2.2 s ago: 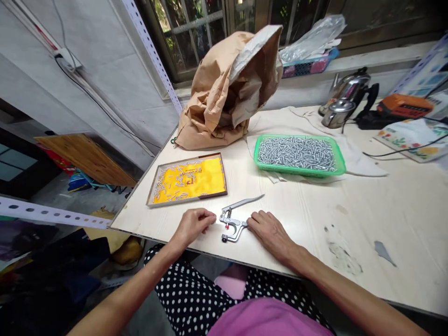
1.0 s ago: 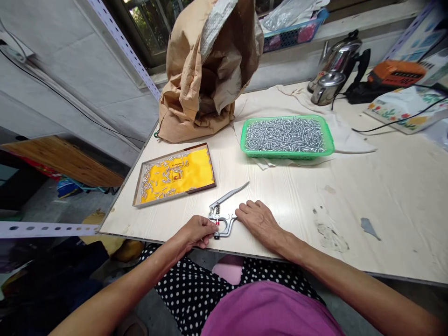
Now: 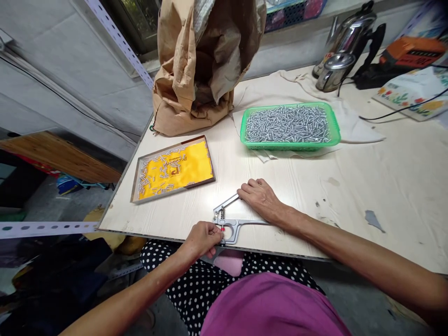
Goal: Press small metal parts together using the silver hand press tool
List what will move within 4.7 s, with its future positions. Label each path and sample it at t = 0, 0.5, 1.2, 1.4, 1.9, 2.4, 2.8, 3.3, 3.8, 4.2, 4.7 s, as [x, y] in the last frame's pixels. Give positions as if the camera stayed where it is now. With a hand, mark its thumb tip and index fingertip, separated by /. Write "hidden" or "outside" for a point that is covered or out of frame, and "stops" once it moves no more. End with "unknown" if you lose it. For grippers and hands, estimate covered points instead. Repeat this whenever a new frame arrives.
silver hand press tool: [230, 223] [233, 225] [236, 225] [236, 225] [234, 225] [238, 220] [241, 216] [223, 219] [215, 209] [225, 221] [216, 210]
left hand: [224, 235]/[222, 239] [225, 236]/[223, 238] [228, 236]/[223, 238] [228, 235]/[224, 238] [230, 230]/[228, 224] [242, 224]/[242, 203] [246, 217]/[238, 216] [258, 244]/[259, 224] [240, 227]/[241, 210] [175, 169]/[174, 175] [176, 176]/[178, 178]
right hand: [243, 193]/[243, 196] [254, 196]/[253, 200] [253, 234]/[248, 196] [252, 231]/[251, 198] [249, 227]/[249, 208] [248, 223]/[247, 206] [242, 217]/[249, 215] [247, 197]/[249, 195] [242, 188]/[243, 192] [241, 186]/[242, 191] [218, 232]/[215, 233]

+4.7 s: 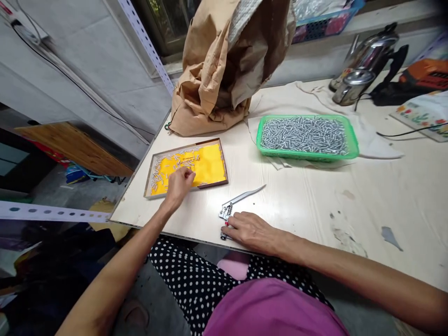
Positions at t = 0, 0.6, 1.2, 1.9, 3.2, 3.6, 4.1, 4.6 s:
silver hand press tool: [230, 211] [233, 225] [238, 221] [239, 221] [239, 225] [238, 224] [254, 224] [254, 222]
left hand: [192, 174]/[193, 177] [212, 222]/[210, 221] [231, 225]/[225, 228] [230, 229]/[224, 230] [229, 235]/[223, 240] [231, 230]/[228, 229] [255, 230]/[256, 212] [259, 227]/[253, 216]
right hand: [231, 233]/[227, 235] [236, 192]/[231, 192] [255, 231]/[255, 226] [256, 224]/[257, 227] [255, 231]/[246, 195] [256, 226]/[246, 205] [260, 230]/[258, 214] [257, 224]/[258, 217]

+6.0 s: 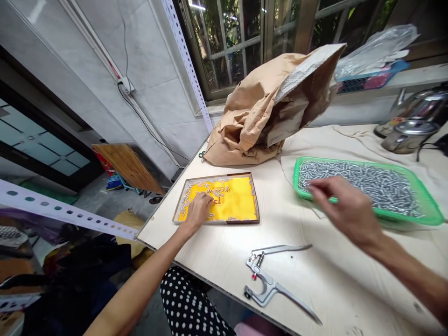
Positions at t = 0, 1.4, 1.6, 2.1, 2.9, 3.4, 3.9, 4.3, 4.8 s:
silver hand press tool: [265, 278] [275, 277] [279, 276] [279, 274] [279, 275] [280, 277] [281, 277] [281, 276] [286, 279]
left hand: [211, 200]/[213, 202] [261, 278]/[252, 275] [264, 280]/[256, 281] [267, 281]/[258, 284] [270, 290]/[258, 291] [269, 290]/[257, 291] [274, 289]/[259, 291] [249, 267]/[247, 272] [272, 307]/[275, 306]
right hand: [308, 192]/[305, 190] [290, 278]/[290, 286] [295, 279]/[293, 287] [292, 274]/[292, 282] [290, 272]/[292, 280] [292, 275]/[291, 282] [291, 279]/[288, 282] [293, 279]/[291, 284] [295, 283]/[293, 289]

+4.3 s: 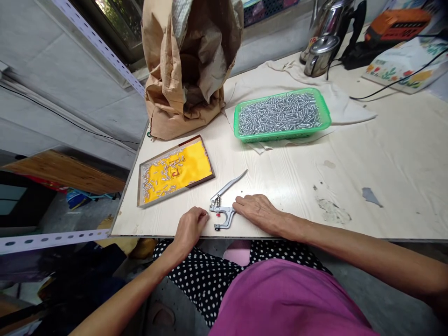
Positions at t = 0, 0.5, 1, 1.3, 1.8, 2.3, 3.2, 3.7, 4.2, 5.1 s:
silver hand press tool: [225, 210] [226, 211] [227, 211] [225, 211] [225, 210] [225, 213] [226, 215] [226, 215] [226, 216] [239, 211]
left hand: [209, 216]/[209, 220] [224, 233]/[226, 232] [231, 242]/[236, 239] [226, 236]/[230, 234] [217, 219]/[215, 225] [219, 222]/[217, 228] [226, 227]/[215, 232] [228, 227]/[216, 232] [226, 227]/[217, 231] [242, 215]/[239, 208]
right hand: [241, 209]/[240, 213] [242, 211]/[242, 215] [239, 181]/[238, 184] [236, 191]/[238, 190] [246, 209]/[244, 214] [248, 213]/[244, 217] [242, 219]/[242, 210] [243, 219]/[231, 185] [244, 218]/[240, 194] [248, 212]/[249, 209]

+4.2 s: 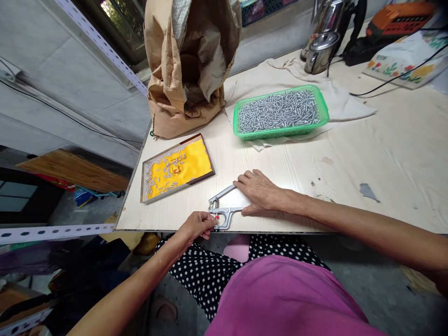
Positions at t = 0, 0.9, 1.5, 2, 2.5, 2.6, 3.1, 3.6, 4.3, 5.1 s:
silver hand press tool: [225, 211] [237, 206] [218, 209] [216, 211] [216, 210] [216, 209] [214, 211] [218, 204] [229, 192] [223, 208]
left hand: [224, 221]/[216, 225] [241, 210]/[237, 203] [254, 228]/[252, 206] [258, 235]/[255, 215] [255, 236]/[251, 218] [254, 235]/[251, 217] [249, 227]/[252, 213] [206, 211]/[209, 211] [215, 211]/[216, 212] [169, 145]/[172, 145]
right hand: [242, 212]/[238, 189] [246, 207]/[247, 204] [242, 188]/[243, 185] [216, 212]/[219, 212] [210, 216]/[212, 218] [209, 214]/[213, 217] [208, 211]/[209, 213] [223, 196]/[224, 200] [240, 196]/[242, 198] [236, 209]/[238, 212]

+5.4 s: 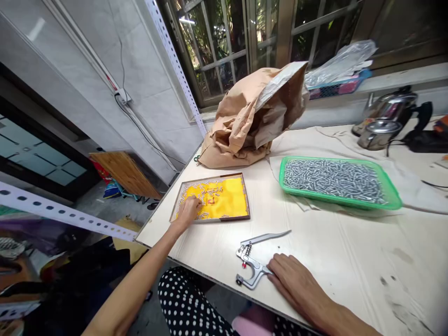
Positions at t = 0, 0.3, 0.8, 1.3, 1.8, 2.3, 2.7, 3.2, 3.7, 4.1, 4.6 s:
silver hand press tool: [255, 264] [253, 263] [255, 262] [257, 263] [257, 265] [259, 267] [261, 268] [268, 270] [280, 270] [280, 266] [253, 264]
left hand: [201, 204]/[203, 208] [203, 203]/[205, 207] [224, 226]/[224, 228] [247, 268]/[245, 272] [249, 274]/[246, 279] [252, 277]/[246, 284] [252, 276]/[245, 281] [272, 279]/[273, 257] [288, 279]/[286, 266] [287, 272]/[278, 266] [308, 326]/[305, 288]
right hand: [269, 272]/[271, 277] [268, 270]/[271, 277] [271, 274]/[273, 273] [274, 269]/[276, 276] [276, 269]/[275, 276] [281, 285]/[270, 235] [282, 281]/[269, 239] [284, 278]/[271, 244] [290, 278]/[291, 270] [284, 266]/[288, 267] [281, 236]/[283, 237]

